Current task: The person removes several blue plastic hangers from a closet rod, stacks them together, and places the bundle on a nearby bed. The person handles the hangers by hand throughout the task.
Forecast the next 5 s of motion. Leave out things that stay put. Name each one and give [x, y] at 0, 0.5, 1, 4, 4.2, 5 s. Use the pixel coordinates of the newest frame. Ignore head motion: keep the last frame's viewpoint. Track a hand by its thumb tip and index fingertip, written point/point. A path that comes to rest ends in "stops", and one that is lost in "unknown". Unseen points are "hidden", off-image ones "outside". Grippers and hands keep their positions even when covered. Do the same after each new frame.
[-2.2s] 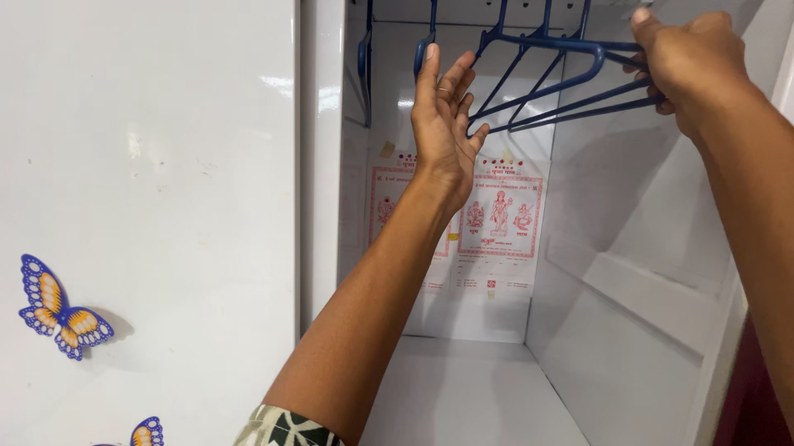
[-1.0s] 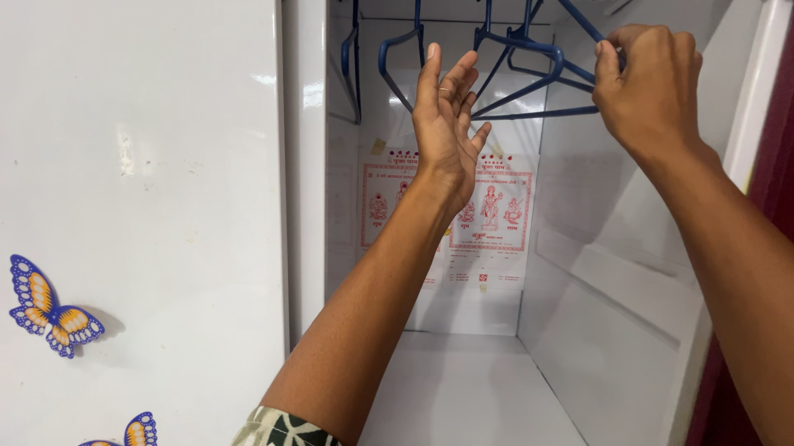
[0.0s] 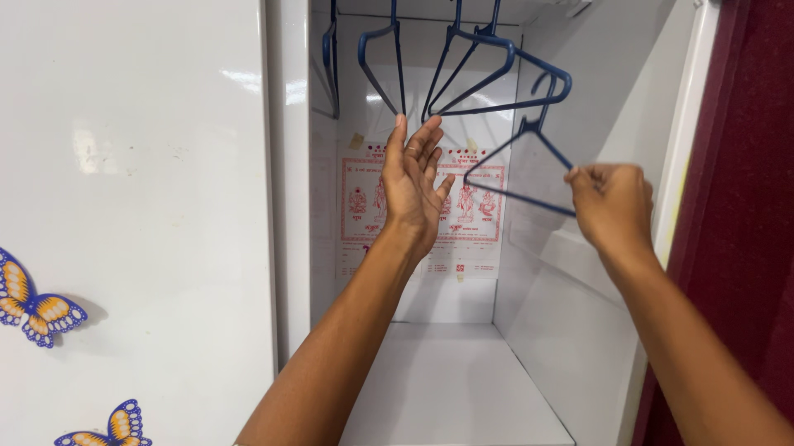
blue plastic hanger: [527, 172] [503, 260] [471, 343] [458, 398] stops
blue plastic hanger: [501, 76] [501, 76] [501, 76] [493, 78] [494, 83] [502, 110]
left hand: [403, 126]/[438, 121] [402, 138]/[442, 132] [400, 152]/[442, 145] [492, 72]/[483, 63] [493, 70]/[481, 63] [497, 113]/[483, 104]
right hand: [573, 173]/[567, 186] [555, 276]/[540, 282] [518, 366]/[501, 366] [551, 48]/[552, 59] unknown

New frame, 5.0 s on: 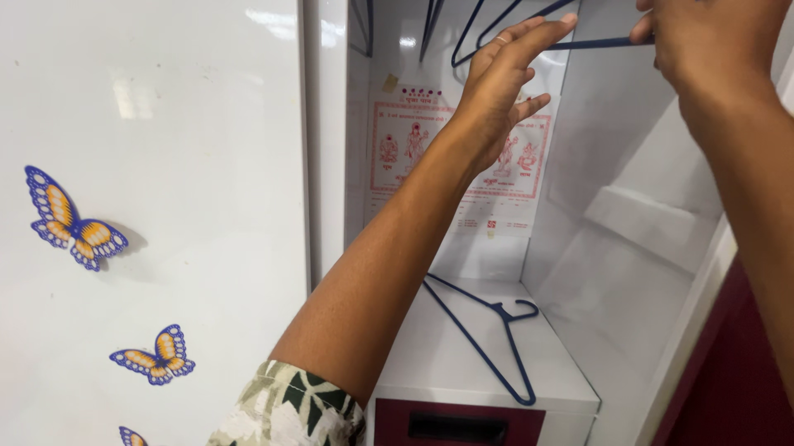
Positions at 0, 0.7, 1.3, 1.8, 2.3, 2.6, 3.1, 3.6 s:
blue plastic hanger: [576, 20] [544, 166] [526, 246] [505, 310] [490, 338] [486, 339] [483, 339] [488, 334]
left hand: [564, 31]/[542, 29] [559, 176]/[535, 173] [530, 273]/[504, 261] [499, 320]/[481, 308] [489, 355]/[469, 342] [485, 356]/[471, 347] [495, 349]/[474, 345] [490, 265]/[483, 267]
right hand: outside/[656, 2] [623, 169]/[603, 192] [587, 287]/[566, 294] [543, 342]/[539, 352] [530, 371]/[532, 382] [528, 375]/[535, 382] [521, 381]/[533, 377] [520, 289]/[537, 287]

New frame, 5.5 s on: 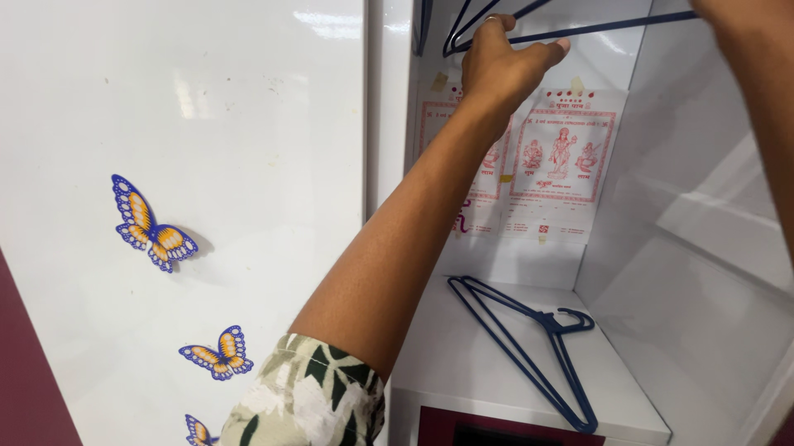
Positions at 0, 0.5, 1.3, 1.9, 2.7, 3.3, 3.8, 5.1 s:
blue plastic hanger: [564, 12] [565, 14] [581, 4] [601, 6] [612, 31] [599, 116] [590, 181] [550, 312]
left hand: [561, 48]/[509, 21] [564, 52]/[514, 27] [588, 51]/[592, 24] [622, 57]/[625, 31] [621, 80]/[615, 79] [597, 141]/[568, 135] [591, 199]/[552, 184] [562, 339]/[522, 311]
right hand: outside outside outside/[652, 11] outside/[638, 27] [647, 22]/[649, 53] [649, 114]/[665, 134] [643, 193]/[650, 214] [596, 342]/[602, 358]

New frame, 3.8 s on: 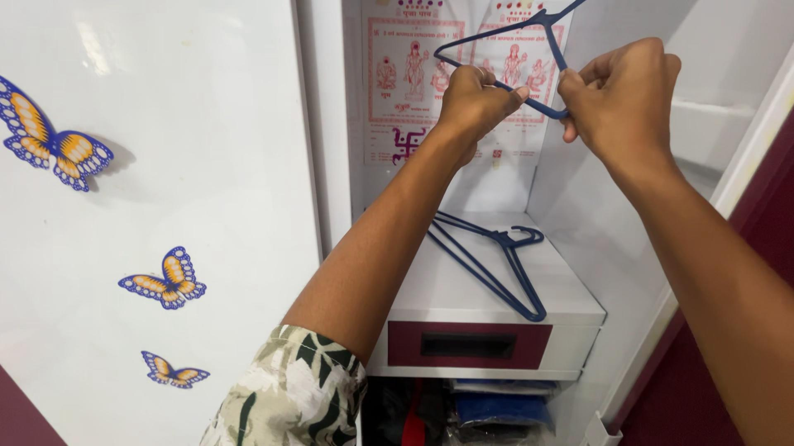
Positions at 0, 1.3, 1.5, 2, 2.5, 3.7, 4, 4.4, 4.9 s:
blue plastic hanger: [519, 59] [491, 203] [489, 215] [482, 245] [480, 254] [487, 239] stops
left hand: [526, 91]/[492, 83] [505, 233]/[471, 216] [502, 248]/[470, 231] [497, 273]/[473, 262] [497, 278]/[469, 260] [454, 83]/[415, 67] [444, 27]/[413, 15] outside outside
right hand: [569, 74]/[575, 96] [532, 228]/[537, 241] [527, 242]/[532, 254] [521, 269]/[525, 287] [514, 274]/[528, 288] [458, 63]/[503, 18] outside outside outside

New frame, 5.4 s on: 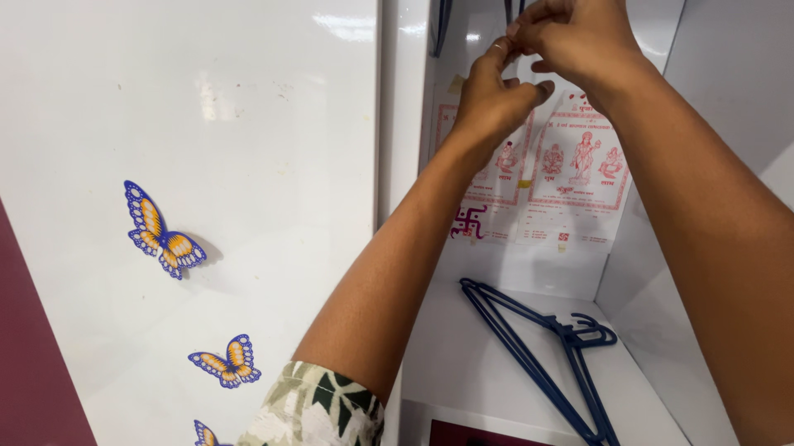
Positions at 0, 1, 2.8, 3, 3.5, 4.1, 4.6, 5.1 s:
blue plastic hanger: [514, 15] [470, 9] [545, 22] [550, 32] [564, 64] [584, 116] [587, 158] [567, 199]
left hand: [548, 85]/[524, 35] [523, 86]/[496, 20] [564, 96]/[536, 14] [562, 106]/[542, 32] [566, 117]/[550, 93] [586, 147]/[572, 131] [577, 193]/[573, 176] [563, 238]/[562, 221]
right hand: [516, 35]/[520, 28] [463, 3]/[472, 8] [612, 1]/[610, 28] [619, 13]/[610, 52] [634, 31]/[630, 71] [660, 91]/[652, 127] [650, 148]/[647, 166] [632, 198]/[628, 219]

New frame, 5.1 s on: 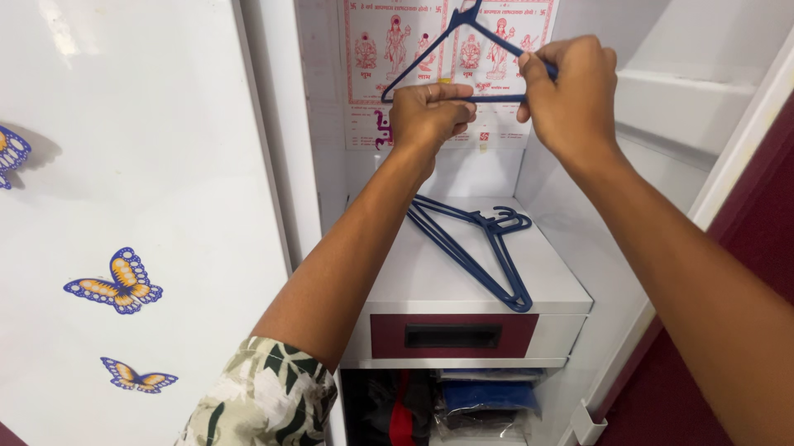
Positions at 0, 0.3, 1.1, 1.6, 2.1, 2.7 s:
blue plastic hanger: [469, 67] [466, 99] [465, 174] [460, 207] [457, 229] [460, 240]
left hand: [469, 112]/[468, 95] [470, 137]/[469, 122] [467, 205]/[468, 192] [467, 233]/[467, 222] [468, 250]/[464, 240] [467, 257]/[460, 245]
right hand: [525, 54]/[523, 80] [526, 92]/[524, 114] [520, 176]/[514, 194] [516, 213]/[508, 228] [513, 246]/[511, 261] [506, 256]/[521, 260]

